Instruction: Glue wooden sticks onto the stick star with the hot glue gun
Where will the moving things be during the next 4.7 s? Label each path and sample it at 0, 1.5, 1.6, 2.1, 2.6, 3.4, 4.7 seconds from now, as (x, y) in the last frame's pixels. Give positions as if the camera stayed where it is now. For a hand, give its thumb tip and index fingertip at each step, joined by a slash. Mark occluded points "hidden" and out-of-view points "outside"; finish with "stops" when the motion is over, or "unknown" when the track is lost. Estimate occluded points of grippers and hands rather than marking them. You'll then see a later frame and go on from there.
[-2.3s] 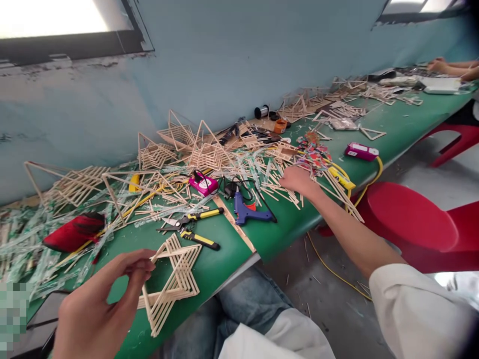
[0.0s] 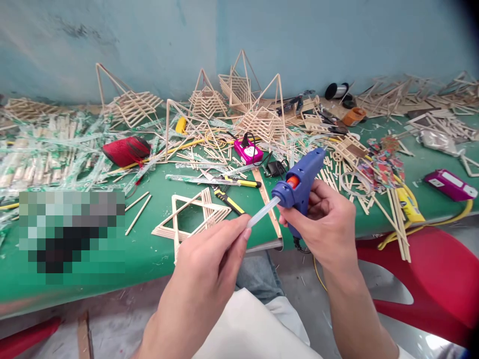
blue hot glue gun: (301, 182) (278, 188) (277, 184) (272, 187) (268, 193) (271, 193) (255, 206)
translucent glue stick: (261, 214) (232, 206) (232, 205) (227, 217) (225, 224) (224, 225) (221, 285)
left hand: (246, 235)/(262, 222) (235, 214)/(241, 221) (233, 214)/(241, 219) (218, 232)/(227, 227) (222, 232)/(229, 237) (218, 237)/(225, 240) (249, 217)/(225, 192)
right hand: (274, 205)/(289, 193) (255, 208)/(256, 206) (258, 203)/(254, 203) (250, 207)/(249, 207) (245, 214)/(245, 217) (247, 213)/(248, 217) (249, 239)/(250, 217)

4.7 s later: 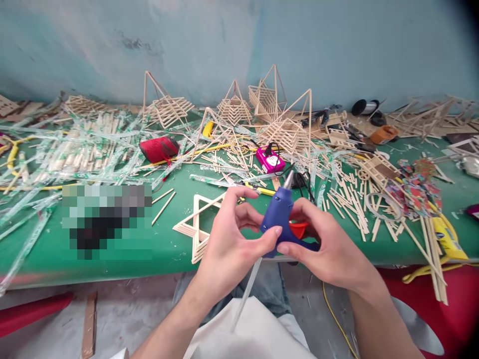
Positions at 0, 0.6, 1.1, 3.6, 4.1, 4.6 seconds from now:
blue hot glue gun: (279, 215) (267, 200) (286, 193) (334, 194) hidden hidden
translucent glue stick: (248, 291) (262, 285) hidden hidden hidden hidden
flat six-pointed stick star: (202, 226) (202, 226) (210, 225) (212, 219) stops
clear plastic wrapper with green print: (213, 182) (213, 182) (213, 182) (224, 185) (184, 162) (179, 182)
left hand: (280, 227)/(256, 199) (256, 210)/(241, 201) (179, 233)/(174, 220) (211, 187)/(205, 188) (169, 170)/(169, 171) (184, 228)/(182, 215)
right hand: (274, 248)/(276, 226) (269, 218)/(269, 205) (268, 200)/(272, 202) (311, 196)/(319, 198) unknown

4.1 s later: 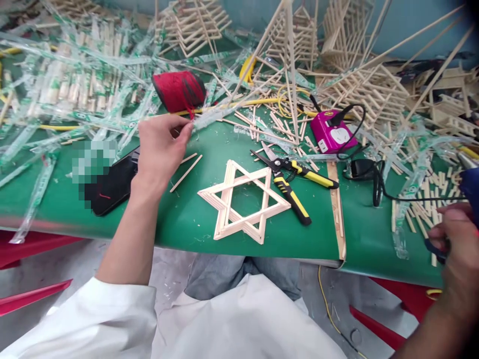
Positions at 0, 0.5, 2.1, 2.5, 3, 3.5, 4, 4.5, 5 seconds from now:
blue hot glue gun: hidden hidden (348, 205) (324, 203) (303, 197) stops
translucent glue stick: hidden hidden (401, 266) (323, 290) (285, 298) stops
flat six-pointed stick star: (244, 200) (243, 201) (235, 194) (235, 194) (235, 194) (235, 192) (237, 193) (237, 190) (241, 191)
clear plastic wrapper with green print: (213, 115) (211, 146) stops
short wooden stick: (186, 173) (186, 173) (171, 167) (173, 157) (214, 198) (225, 205) (223, 203) (224, 205) (226, 212)
left hand: (192, 124)/(192, 126) (209, 206)/(208, 190) (168, 183)/(174, 180) (174, 175)/(183, 171) (201, 194)/(210, 194) (217, 190)/(224, 192) (217, 186)/(223, 185) (215, 185)/(220, 185) (224, 214)/(234, 210)

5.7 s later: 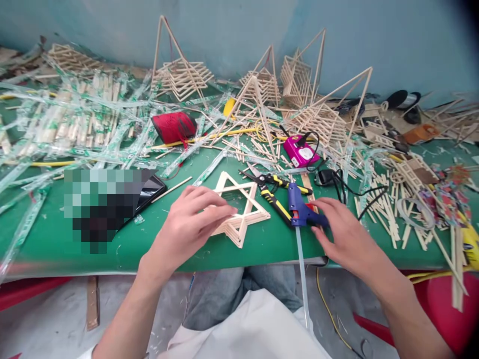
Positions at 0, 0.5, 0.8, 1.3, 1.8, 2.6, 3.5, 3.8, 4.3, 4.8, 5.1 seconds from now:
blue hot glue gun: (301, 207) (344, 210) (341, 208) stops
translucent glue stick: (302, 274) (344, 269) (342, 271) (339, 260) stops
short wooden stick: (235, 214) (232, 208) (222, 202) (255, 245) (229, 217) (233, 228) stops
left hand: (228, 215)/(237, 217) (224, 210)/(237, 209) (219, 208)/(226, 205) (252, 242)/(253, 241) (201, 208)/(206, 196) (215, 213)/(216, 213) stops
right hand: (316, 222)/(310, 205) (356, 220)/(351, 209) (334, 210)/(332, 190) (255, 250)/(264, 270) (253, 245)/(249, 255) (255, 244)/(257, 249) (254, 240)/(251, 243) (252, 240)/(250, 242) (251, 242)/(252, 242) (251, 242)/(255, 238) (251, 242)/(255, 238)

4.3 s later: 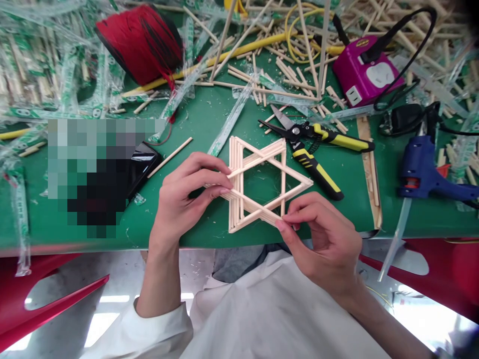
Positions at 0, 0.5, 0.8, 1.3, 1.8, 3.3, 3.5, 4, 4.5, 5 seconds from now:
flat six-pointed stick star: (263, 184) (263, 184) (263, 184) (273, 214) stops
short wooden stick: (257, 205) (258, 206) (259, 206) (291, 231) (329, 302) hidden hidden hidden hidden hidden
left hand: (230, 185)/(234, 189) (230, 184)/(233, 190) (230, 184)/(234, 190) (272, 222)/(283, 223) outside/(291, 296) unknown
right hand: (282, 224)/(286, 228) (283, 225)/(293, 225) (283, 225)/(293, 225) (301, 239)/(310, 262) (395, 355)/outside (437, 127)/(397, 136) (395, 144)/(375, 138) (398, 143)/(374, 121) (325, 174)/(344, 120) (377, 125)/(367, 137)

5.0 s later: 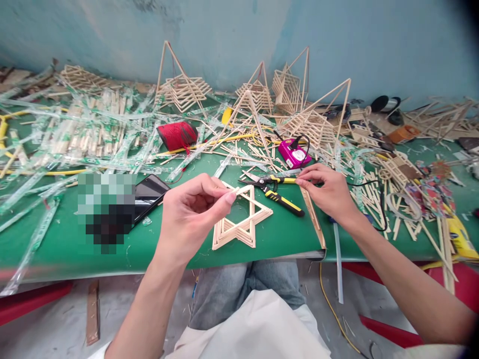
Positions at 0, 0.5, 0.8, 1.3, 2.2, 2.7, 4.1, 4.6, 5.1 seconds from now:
short wooden stick: (235, 191) (237, 191) (240, 190) (243, 193) (249, 188) (260, 187) (264, 188) hidden hidden
yellow and black cutters: (272, 188) (272, 188) (272, 188) (272, 189) (307, 204) (301, 213) (298, 214) (294, 198) (289, 196)
left hand: (245, 194)/(226, 206) (245, 193)/(229, 205) (244, 192)/(232, 204) (248, 196)/(234, 209) (260, 194)/(243, 205) (275, 190)/(255, 204) (285, 190)/(260, 203) (249, 190)/(250, 187) (313, 212)/(300, 191)
right hand: (297, 178)/(296, 184) (296, 183)/(302, 185) (370, 162)/(290, 171) (280, 214)/(290, 178) (311, 223)/(310, 185) (306, 230)/(311, 187) (301, 229)/(305, 193) (289, 214)/(289, 198) (291, 222)/(283, 198)

